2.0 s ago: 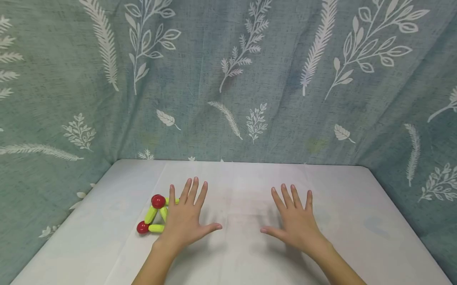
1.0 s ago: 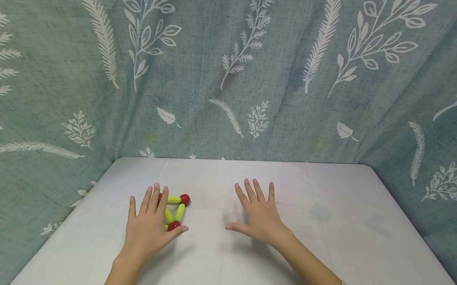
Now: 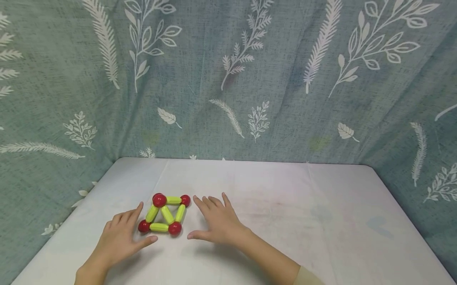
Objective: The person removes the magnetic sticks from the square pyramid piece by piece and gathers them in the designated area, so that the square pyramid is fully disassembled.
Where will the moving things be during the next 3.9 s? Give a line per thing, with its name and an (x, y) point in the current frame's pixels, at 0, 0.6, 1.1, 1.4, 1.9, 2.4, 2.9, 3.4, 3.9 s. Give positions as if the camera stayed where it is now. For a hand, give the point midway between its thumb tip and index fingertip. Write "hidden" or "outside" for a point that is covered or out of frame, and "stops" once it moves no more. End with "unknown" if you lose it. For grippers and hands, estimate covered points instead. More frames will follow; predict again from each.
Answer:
magnetic stick-and-ball pyramid frame: (165, 215) (165, 212) (171, 210) (178, 212) (181, 211) (190, 213) (201, 215) (210, 215) (223, 218)
red magnetic ball: (159, 199) (159, 200) (163, 200) (169, 202) (175, 202) (185, 203) (197, 203) (208, 204) (221, 205)
lime green magnetic stick: (167, 215) (167, 214) (173, 214) (177, 216) (183, 216) (194, 216) (205, 218) (216, 218) (229, 220)
lime green magnetic stick: (152, 214) (152, 214) (156, 214) (161, 215) (167, 215) (177, 216) (189, 217) (200, 218) (212, 219)
lime green magnetic stick: hidden hidden hidden hidden hidden hidden (190, 202) (200, 202) (213, 204)
left hand: (143, 220) (142, 225) (146, 226) (150, 227) (156, 229) (165, 230) (176, 232) (186, 233) (198, 235)
right hand: (183, 215) (175, 226) (172, 228) (177, 229) (183, 229) (194, 229) (205, 230) (216, 231) (228, 233)

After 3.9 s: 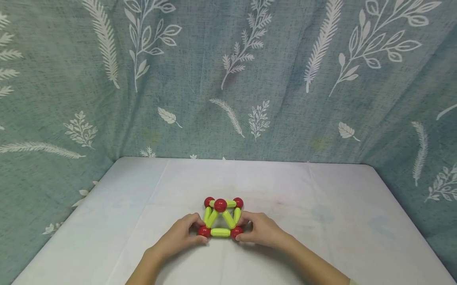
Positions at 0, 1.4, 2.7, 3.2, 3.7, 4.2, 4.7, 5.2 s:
magnetic stick-and-ball pyramid frame: (222, 218) (259, 233) (260, 233) (261, 231) (262, 230) (259, 237) (260, 234) (266, 231)
red magnetic ball: (221, 205) (260, 221) (261, 221) (264, 216) (264, 217) (260, 222) (262, 221) (273, 206)
lime green magnetic stick: (228, 219) (269, 236) (270, 239) (271, 234) (273, 234) (272, 236) (274, 224) hidden
lime green magnetic stick: (212, 219) (250, 235) (251, 235) (248, 235) (247, 241) (252, 252) (266, 254) (281, 248)
lime green magnetic stick: (213, 203) (250, 217) (250, 217) (253, 214) (252, 214) (248, 222) (249, 225) (245, 230)
left hand: (198, 235) (234, 251) (244, 237) (241, 237) (239, 240) (241, 221) (241, 227) (239, 232)
right hand: (228, 232) (268, 250) (249, 222) (253, 215) (253, 216) (249, 221) (250, 221) (261, 204)

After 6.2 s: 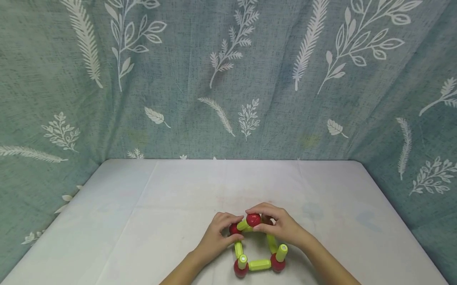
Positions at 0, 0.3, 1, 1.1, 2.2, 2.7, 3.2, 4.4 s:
magnetic stick-and-ball pyramid frame: (256, 245) (255, 245) (253, 241) (253, 239) (253, 234) stops
red magnetic ball: (253, 219) (253, 219) (273, 205) (275, 203) (281, 195) (288, 182) (284, 175) (279, 174)
lime green magnetic stick: (281, 253) (282, 252) (277, 250) (277, 248) (276, 241) stops
lime green magnetic stick: (242, 261) (242, 261) (237, 255) (238, 253) (238, 245) stops
left hand: (235, 226) (237, 227) (232, 220) (232, 219) (232, 214) stops
right hand: (243, 220) (241, 219) (261, 206) (261, 205) (266, 196) (278, 180) (275, 174) (272, 174)

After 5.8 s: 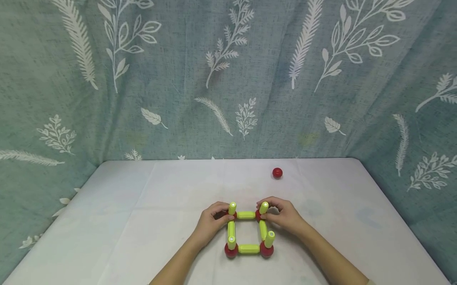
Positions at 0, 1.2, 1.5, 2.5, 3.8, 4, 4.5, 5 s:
magnetic stick-and-ball pyramid frame: (248, 232) (248, 232) (248, 231) (248, 231) (245, 222) (244, 219) (244, 217) (249, 215)
lime green magnetic stick: (264, 208) (269, 194) (274, 193) (280, 192) stops
lime green magnetic stick: (269, 239) (270, 237) (271, 237) (270, 237) (269, 220) (267, 214) (268, 209) (272, 200)
lime green magnetic stick: (231, 242) (233, 243) (233, 242) (233, 243) (236, 235) (237, 232) (241, 230) (258, 229)
right hand: (250, 210) (259, 193) (263, 193) (269, 192) (270, 195) (269, 198) (256, 210) (261, 200)

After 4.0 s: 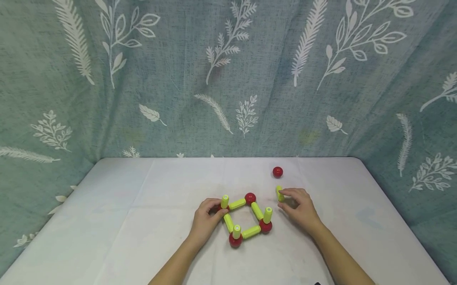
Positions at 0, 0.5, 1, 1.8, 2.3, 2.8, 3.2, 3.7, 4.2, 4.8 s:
magnetic stick-and-ball pyramid frame: (243, 219) (244, 216) (249, 215) (251, 215) (251, 215) (251, 215) (251, 215) (251, 215) (249, 212) (244, 204)
lime green magnetic stick: (268, 215) (268, 210) (273, 200) (281, 192) (286, 189) (297, 190) stops
lime green magnetic stick: (236, 232) (241, 230) (258, 229) (261, 227) (261, 226) (262, 227) (261, 227) (261, 227) (260, 222) (261, 209)
left hand: (219, 206) (219, 207) (224, 216) (225, 220) (225, 220) (225, 220) (225, 220) stops
right hand: (270, 198) (257, 210) (262, 200) (270, 191) (275, 188) (286, 191) (286, 192) (286, 191) (289, 187) (259, 200)

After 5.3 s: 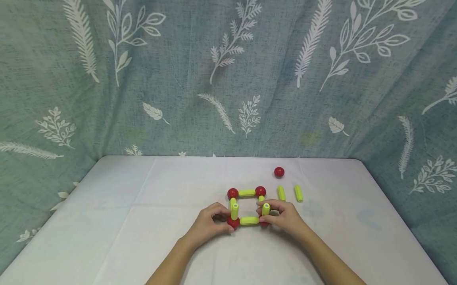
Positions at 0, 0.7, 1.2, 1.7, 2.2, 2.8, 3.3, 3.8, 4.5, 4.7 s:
magnetic stick-and-ball pyramid frame: (248, 207) (246, 215) (250, 212) (250, 213) (249, 217) (249, 216) (248, 213) (247, 212) stops
lime green magnetic stick: (266, 211) (267, 214) (272, 202) (272, 202) (277, 196) (286, 186) (306, 183) (317, 191) stops
left hand: (225, 221) (225, 218) (225, 212) (225, 215) (225, 215) (225, 216) (224, 215) stops
right hand: (249, 211) (251, 215) (259, 200) (259, 202) (264, 196) (275, 186) (294, 182) (304, 191) stops

